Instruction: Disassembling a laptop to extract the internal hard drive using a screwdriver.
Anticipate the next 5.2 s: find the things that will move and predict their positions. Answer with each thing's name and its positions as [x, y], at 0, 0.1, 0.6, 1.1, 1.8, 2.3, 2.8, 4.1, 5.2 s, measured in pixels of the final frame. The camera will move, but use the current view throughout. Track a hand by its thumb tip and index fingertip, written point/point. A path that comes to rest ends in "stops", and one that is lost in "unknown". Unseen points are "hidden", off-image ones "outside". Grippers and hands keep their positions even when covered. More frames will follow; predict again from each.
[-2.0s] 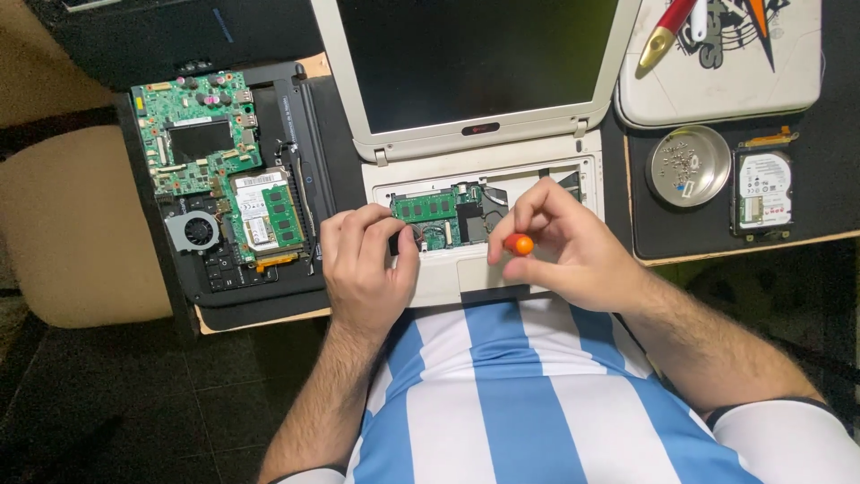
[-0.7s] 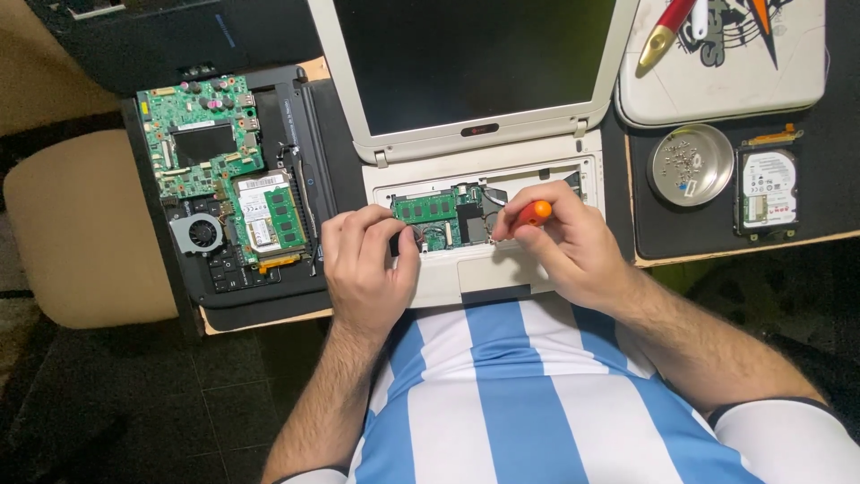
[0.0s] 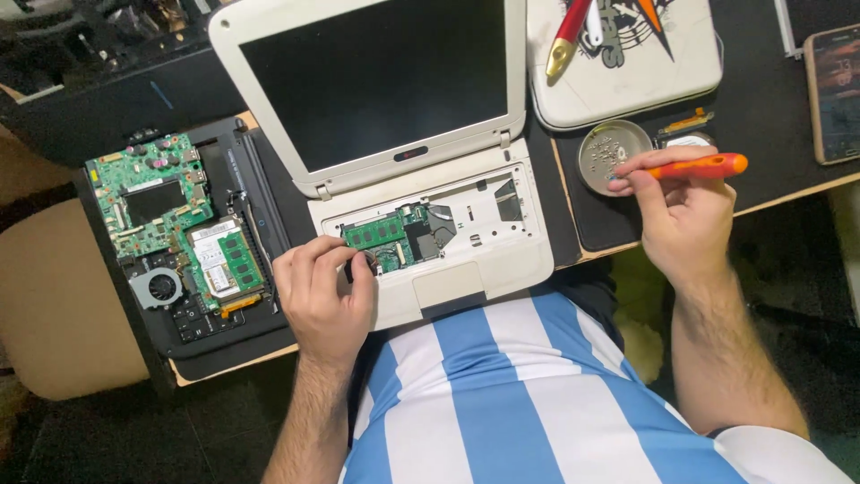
orange-red flat-tip screwdriver: hidden hidden hidden hidden [617, 204] [594, 188] [600, 209] [628, 202] [623, 212]
left hand: [355, 251]/[352, 255] [354, 251]/[352, 255] [356, 256]/[354, 258] [359, 255]/[358, 256] [353, 266]/[348, 261] [327, 252]/[295, 190] [262, 313]/[291, 226] [274, 335]/[301, 258] [274, 316]/[306, 249]

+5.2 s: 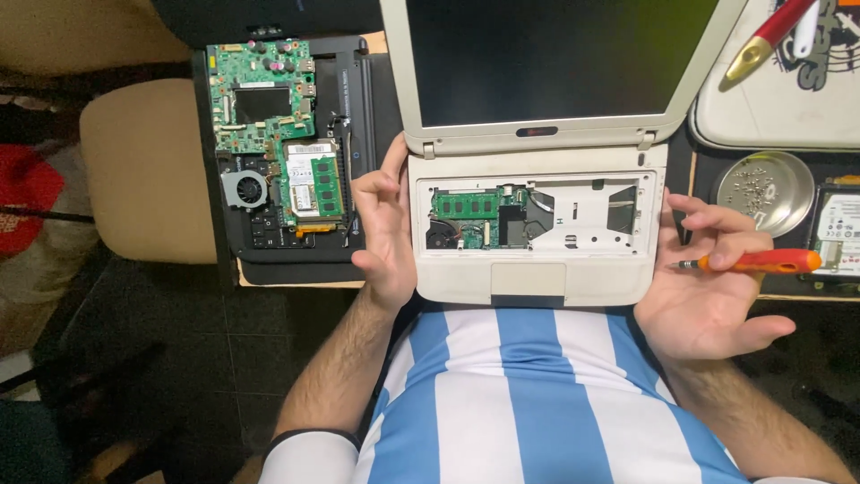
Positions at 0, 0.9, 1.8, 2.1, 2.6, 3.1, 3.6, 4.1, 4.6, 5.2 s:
orange-red flat-tip screwdriver: [758, 261] [663, 222] [674, 302] [678, 292] [654, 322] [680, 301] [699, 300] [681, 313] [654, 335] [648, 361]
white and gray netbook laptop: [537, 145] [535, 141] [526, 134] [523, 127] stops
left hand: [356, 257]/[396, 197] [426, 216]/[412, 179] [469, 293]/[448, 250] [473, 288]/[455, 245] [590, 283]/[593, 245] [588, 283]/[590, 245] [584, 285]/[586, 245] stops
right hand: [782, 326]/[710, 262] [642, 232]/[624, 211] [635, 302]/[659, 293] [636, 292]/[666, 282] [616, 311]/[634, 307] [641, 300]/[667, 290] [651, 299]/[683, 288] [631, 305]/[664, 296] [620, 325]/[631, 316] [616, 335]/[628, 341]

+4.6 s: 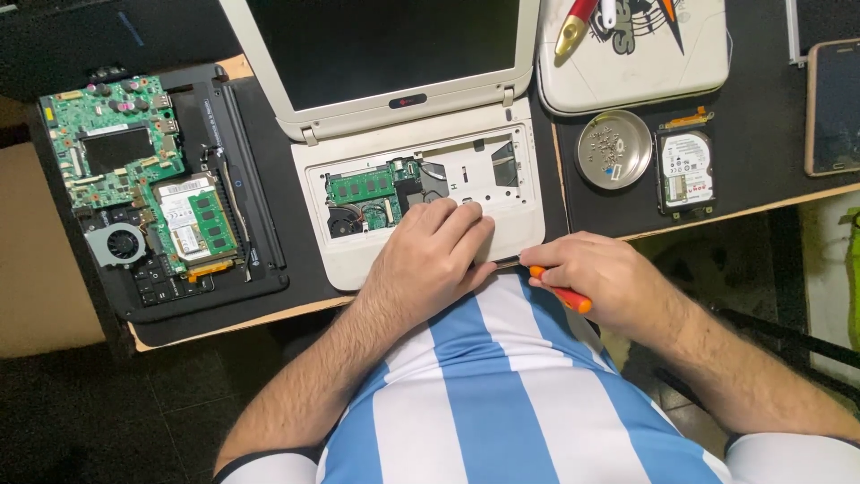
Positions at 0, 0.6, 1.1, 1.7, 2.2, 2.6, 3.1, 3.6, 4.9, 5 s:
orange-red flat-tip screwdriver: [562, 290] [561, 315] [563, 281] [580, 242] [594, 161] [616, 186] [622, 204] [623, 198] [595, 196] [595, 213]
left hand: [492, 259]/[486, 224] [491, 258]/[488, 226] [490, 257]/[487, 226] [472, 262]/[469, 226] [355, 191]/[290, 144] [298, 282]/[290, 198] [273, 322]/[283, 215] [248, 304]/[283, 226] [311, 264]/[276, 218] [314, 280]/[291, 263]
right hand: [533, 289]/[539, 278] [530, 299]/[541, 302] [535, 284]/[522, 270] [546, 256]/[545, 246] [567, 164]/[546, 181] [602, 185]/[573, 193] [609, 202]/[581, 206] [593, 195]/[583, 182] [565, 199]/[554, 204] [565, 216]/[554, 215]

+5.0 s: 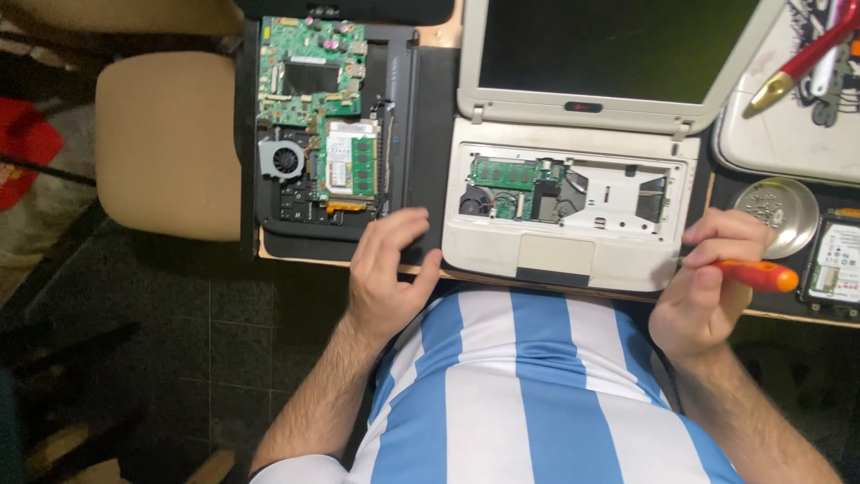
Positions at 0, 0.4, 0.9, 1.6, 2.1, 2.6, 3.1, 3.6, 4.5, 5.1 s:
orange-red flat-tip screwdriver: [747, 273] [533, 280] [481, 249] [517, 286] [509, 301] [492, 307] [495, 316] [531, 305] [599, 284] [742, 243]
left hand: [436, 247]/[425, 225] [443, 260]/[439, 258] [440, 269]/[438, 265] [449, 267]/[439, 264] [451, 267]/[440, 264] [451, 266]/[441, 263] [455, 267]/[442, 262] [455, 266]/[442, 262] [454, 267]/[449, 258] [504, 121]/[454, 45]
right hand: [712, 266]/[693, 262] [500, 291]/[507, 278] [461, 263]/[462, 248] [494, 290]/[496, 284] [492, 296]/[490, 292] [480, 303]/[487, 300] [462, 299]/[472, 295] [472, 352]/[483, 328] [554, 289]/[552, 294] [690, 229]/[707, 245]

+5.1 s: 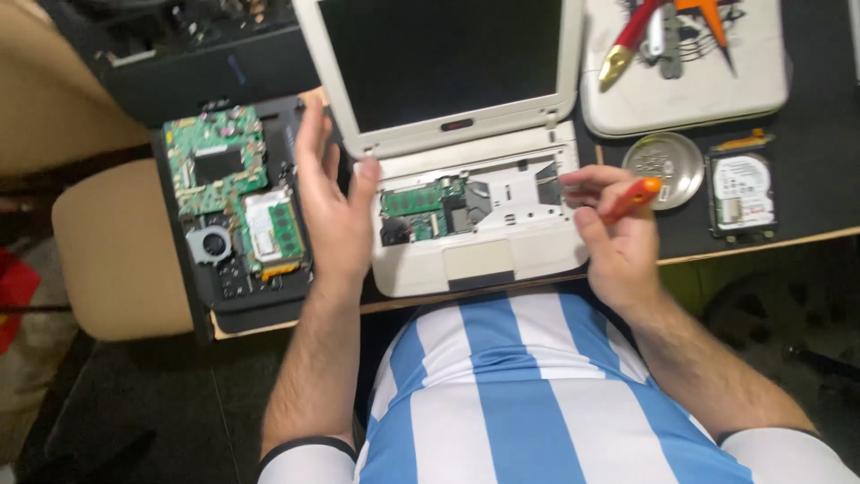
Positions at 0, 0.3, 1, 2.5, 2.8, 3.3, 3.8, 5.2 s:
orange-red flat-tip screwdriver: [628, 202] [609, 211] [681, 209] [592, 210] [618, 207] [623, 195] [620, 191] [517, 171]
white and gray netbook laptop: [460, 140] [458, 135] [482, 206] [447, 233] [469, 233] [478, 230] [478, 227] [480, 235]
black laptop battery: hidden hidden hidden [461, 170] [461, 170] [461, 170] [461, 170] [484, 172]
left hand: [373, 158]/[314, 105] [290, 92]/[303, 53] [358, 217]/[369, 213] [332, 249]/[360, 226] [370, 257]/[350, 208] [442, 268]/[409, 211] [526, 255]/[498, 196] [437, 186]/[458, 159]
right hand: [580, 202]/[603, 211] [570, 206]/[585, 218] [678, 207]/[646, 225] [544, 220]/[573, 231] [570, 203]/[595, 221] [573, 195]/[594, 211] [570, 195]/[590, 209] [521, 181]/[526, 159]

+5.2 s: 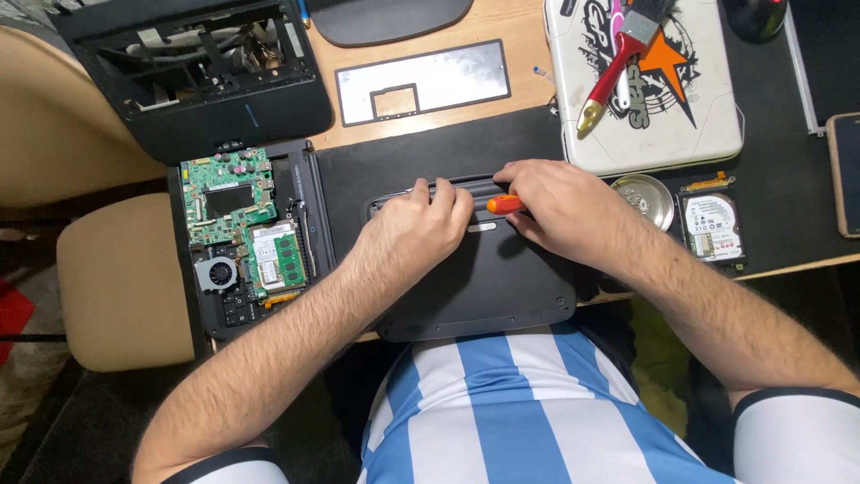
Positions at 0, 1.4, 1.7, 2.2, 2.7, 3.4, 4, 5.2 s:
orange-red flat-tip screwdriver: [507, 204] [515, 200] [518, 198] [510, 207] [534, 178] [441, 216] [414, 6] [383, 43]
black laptop battery: [476, 204] [461, 201] [460, 201] [461, 202] [462, 188] [400, 181] [398, 8] outside
left hand: [433, 217]/[452, 193] [442, 227]/[454, 198] [446, 225]/[457, 193] [444, 225]/[455, 197] [438, 205]/[439, 178] [423, 207]/[399, 147] [428, 230]/[404, 187] [424, 230]/[410, 196]
right hand: [511, 213]/[515, 194] [512, 220]/[521, 198] [512, 219]/[521, 196] [509, 216]/[515, 196] [503, 183]/[529, 183] [433, 191]/[452, 185] [443, 24]/outside [386, 76]/[399, 37]

